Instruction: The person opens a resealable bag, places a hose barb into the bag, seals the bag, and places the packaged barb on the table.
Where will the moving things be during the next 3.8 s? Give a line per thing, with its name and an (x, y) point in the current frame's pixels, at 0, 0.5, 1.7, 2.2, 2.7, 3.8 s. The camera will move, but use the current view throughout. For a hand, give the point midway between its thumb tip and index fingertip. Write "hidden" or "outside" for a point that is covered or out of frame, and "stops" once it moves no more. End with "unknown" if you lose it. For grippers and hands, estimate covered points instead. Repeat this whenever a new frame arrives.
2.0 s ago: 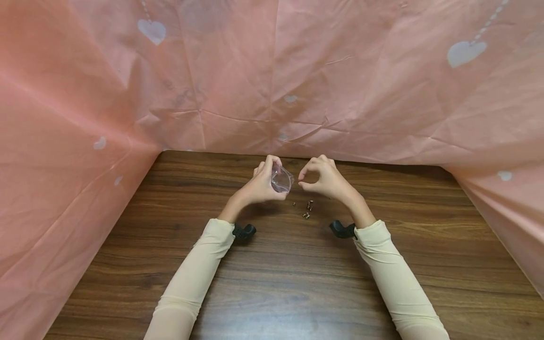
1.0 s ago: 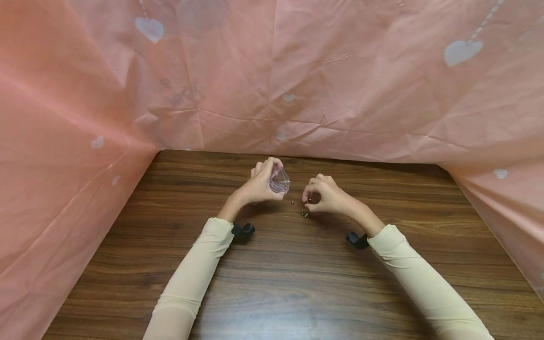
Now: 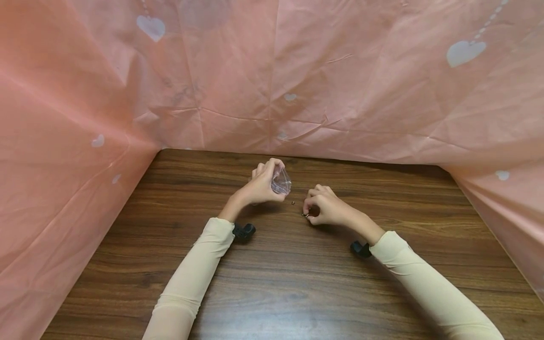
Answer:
small metal hose barb: (306, 216) (306, 216) (309, 210) (310, 199) (309, 187) (297, 177)
right hand: (314, 217) (313, 219) (317, 211) (318, 200) (315, 189) (303, 180)

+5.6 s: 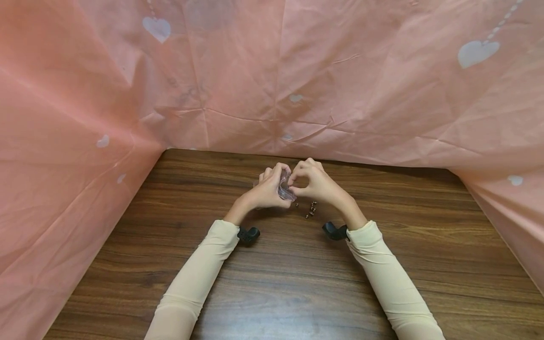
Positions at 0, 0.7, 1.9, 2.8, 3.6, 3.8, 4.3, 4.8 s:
right hand: (295, 189) (295, 189) (297, 185) (310, 182) (318, 203) (318, 207) (318, 215) (317, 216)

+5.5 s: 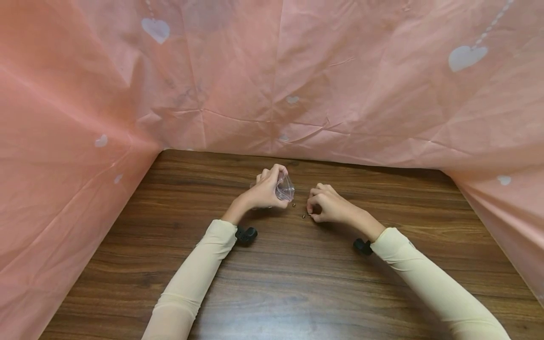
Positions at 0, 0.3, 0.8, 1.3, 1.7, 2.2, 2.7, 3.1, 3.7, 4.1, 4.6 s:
small metal hose barb: (309, 213) (309, 214) (308, 214) (309, 209) (310, 203) (311, 196) (309, 187) (308, 182) (308, 180) (306, 181) (303, 182)
right hand: (318, 216) (317, 217) (317, 216) (317, 212) (316, 204) (317, 197) (315, 190) (314, 185) (314, 182) (312, 183) (310, 184)

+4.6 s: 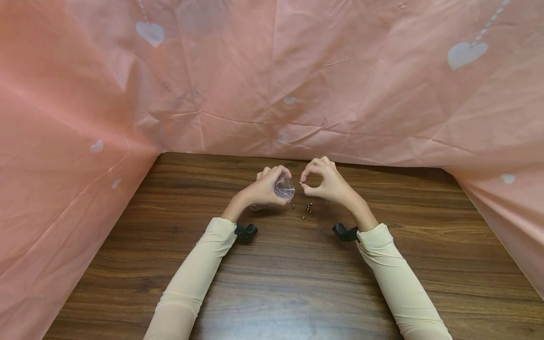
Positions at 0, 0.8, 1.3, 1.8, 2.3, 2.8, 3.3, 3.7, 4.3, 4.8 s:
small metal hose barb: (301, 183) (295, 187) (291, 189) (290, 190) (289, 191) (288, 191) hidden hidden hidden hidden
right hand: (308, 185) (301, 189) (298, 191) (297, 191) (297, 192) (297, 192) (296, 192) (297, 191) (302, 191) (309, 195)

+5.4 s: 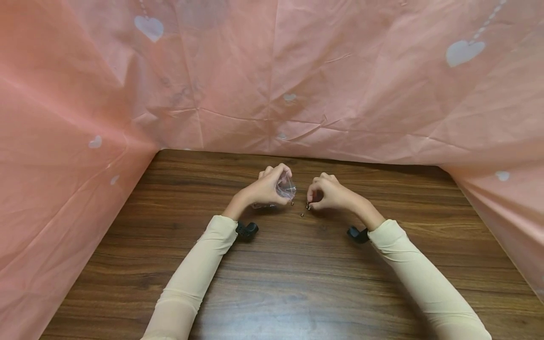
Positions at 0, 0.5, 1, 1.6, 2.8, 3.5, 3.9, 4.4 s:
small metal hose barb: (308, 208) (308, 208) (309, 209) (310, 209) (313, 209) (313, 203) (310, 198) (307, 188)
right hand: (316, 205) (316, 208) (317, 210) (317, 211) (321, 211) (321, 205) (320, 200) (314, 190)

